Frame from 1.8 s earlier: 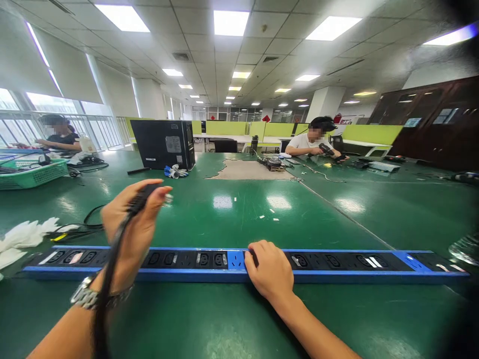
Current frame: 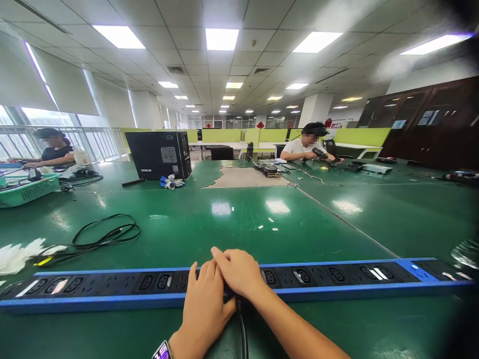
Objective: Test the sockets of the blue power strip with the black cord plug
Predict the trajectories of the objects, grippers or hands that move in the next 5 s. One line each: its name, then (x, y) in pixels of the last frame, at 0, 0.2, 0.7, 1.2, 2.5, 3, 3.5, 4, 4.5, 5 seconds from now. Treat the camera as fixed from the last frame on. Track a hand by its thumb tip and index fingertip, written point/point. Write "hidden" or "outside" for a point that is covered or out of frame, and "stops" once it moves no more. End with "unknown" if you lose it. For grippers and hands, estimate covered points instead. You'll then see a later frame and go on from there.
black power cord with plug: (238, 297) (239, 282) (239, 288) (232, 258) (299, 286) (299, 287) (294, 278) (291, 279) (293, 278) (296, 278)
left hand: (230, 290)/(230, 261) (243, 286)/(243, 268) (245, 271)/(244, 263) (247, 260)/(237, 236) (266, 302)/(256, 265) (267, 304)/(257, 269) (302, 291)/(300, 275) (294, 295)/(285, 263) (280, 306)/(261, 266) (280, 305)/(260, 266)
right hand: (218, 245)/(221, 268) (246, 256)/(243, 265) (249, 264)/(251, 275) (275, 246)/(260, 253) (269, 253)/(275, 265) (269, 258)/(274, 272) (294, 255)/(296, 272) (302, 274)/(288, 268) (278, 268)/(282, 272) (282, 267)/(281, 268)

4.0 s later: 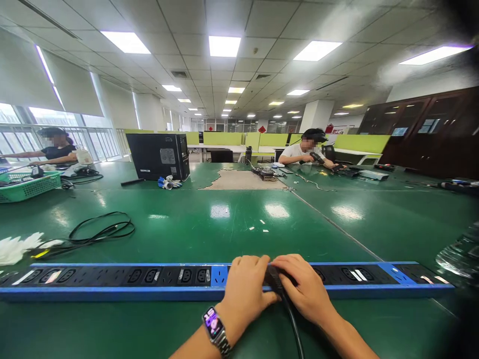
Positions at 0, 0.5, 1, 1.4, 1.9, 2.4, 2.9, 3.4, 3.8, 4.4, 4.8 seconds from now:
left hand: (275, 292)/(269, 262) (262, 302)/(247, 264) (262, 302)/(246, 265) (262, 303)/(246, 265) (262, 302)/(246, 264) (262, 304)/(246, 265) (263, 303)/(247, 264) stops
right hand: (284, 272)/(272, 267) (262, 266)/(266, 270) (265, 265)/(266, 267) (265, 265)/(266, 267) (261, 270)/(270, 270) (263, 267)/(269, 268) (262, 268)/(268, 267) (263, 267)/(277, 277) (264, 266)/(279, 279) (275, 281)/(286, 291) (261, 267)/(286, 292)

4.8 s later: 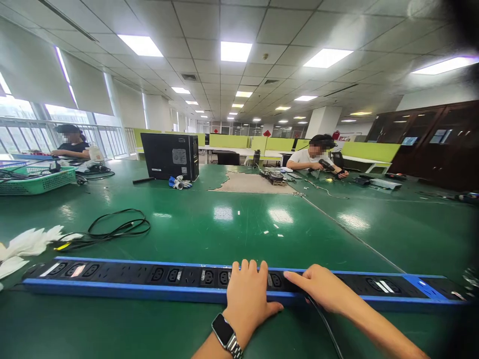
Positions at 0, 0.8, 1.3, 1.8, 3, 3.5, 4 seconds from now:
black power cord with plug: (296, 283) (297, 281) (294, 280) (331, 237) (246, 285) stops
left hand: (284, 309)/(265, 264) (285, 309)/(265, 271) (284, 311)/(265, 272) (289, 308)/(272, 258) (249, 280)/(255, 269) (262, 294)/(253, 258) (258, 289)/(254, 264)
right hand: (283, 271)/(312, 298) (295, 276)/(301, 306) (296, 279)/(301, 310) (333, 229)/(333, 265) (285, 266)/(301, 292) (280, 264)/(292, 291) (278, 265)/(286, 290)

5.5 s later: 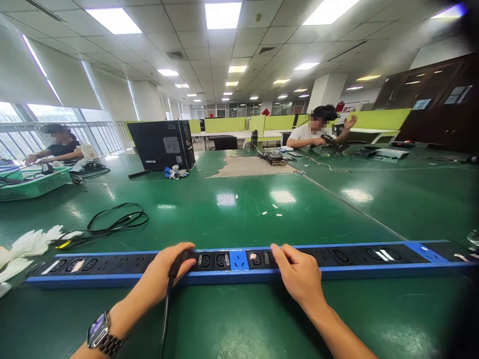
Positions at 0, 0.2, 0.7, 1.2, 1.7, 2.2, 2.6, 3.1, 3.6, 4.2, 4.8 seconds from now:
black power cord with plug: (178, 263) (177, 260) (182, 261) (180, 262) (188, 261) (185, 259) (182, 262) (186, 266) (185, 269) (185, 268) (183, 261)
left hand: (194, 259)/(195, 248) (192, 254)/(193, 246) (194, 258)/(198, 248) (192, 262)/(194, 258) (199, 258)/(194, 259) (199, 258)/(197, 254) (196, 264)/(197, 252) (199, 269)/(200, 244) (197, 270)/(199, 246) (195, 268)/(196, 248) (192, 258)/(193, 248)
right hand: (273, 246)/(287, 269) (273, 246)/(288, 270) (273, 245)/(286, 269) (273, 246)/(285, 269) (271, 246)/(283, 268) (271, 246)/(283, 268) (272, 246)/(283, 268) (271, 247)/(280, 268) (270, 248)/(280, 268) (272, 247)/(279, 266) (258, 242)/(259, 246)

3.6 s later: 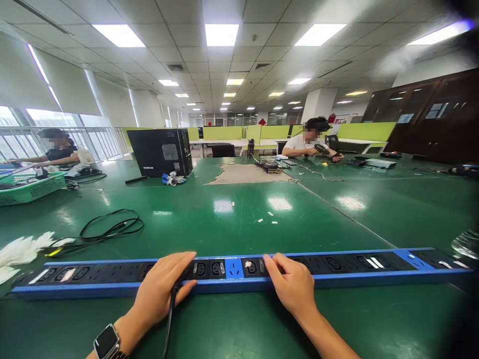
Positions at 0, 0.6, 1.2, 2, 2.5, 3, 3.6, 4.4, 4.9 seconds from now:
black power cord with plug: (180, 278) (180, 277) (178, 270) (177, 251) (178, 251) (222, 246) (226, 246) (277, 234) (269, 245)
long blue power strip: (234, 272) (235, 273) (230, 267) (223, 251) stops
left hand: (192, 279)/(195, 254) (191, 277)/(192, 256) (187, 267)/(189, 256) (187, 248)/(187, 241) (185, 250)/(185, 239) (229, 246)/(227, 237) (219, 256)/(217, 233) (223, 262)/(217, 236) (223, 262)/(218, 237)
right hand: (265, 256)/(275, 277) (267, 255)/(274, 275) (253, 250)/(255, 254) (249, 234)/(247, 244) (253, 240)/(250, 235) (257, 243)/(259, 236) (224, 254)/(227, 240) (264, 233)/(267, 236) (260, 241)/(262, 241)

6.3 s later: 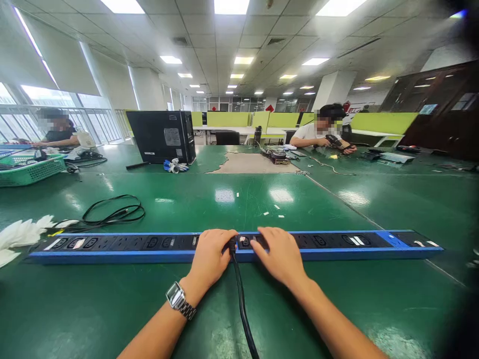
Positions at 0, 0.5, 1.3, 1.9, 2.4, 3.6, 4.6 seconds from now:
black power cord with plug: (231, 244) (219, 237) (162, 237) (170, 246) (175, 243) (176, 243) (230, 241)
left hand: (229, 248)/(238, 237) (224, 237)/(224, 226) (170, 235)/(168, 223) (179, 246)/(182, 232) (183, 248)/(184, 231) (186, 245)/(185, 231) (227, 244)/(227, 229)
right hand: (253, 240)/(254, 228) (254, 238)/(256, 232) (255, 237)/(256, 232) (255, 237)/(256, 232) (255, 237)/(255, 231) (255, 236)/(255, 230) (243, 258)/(242, 236)

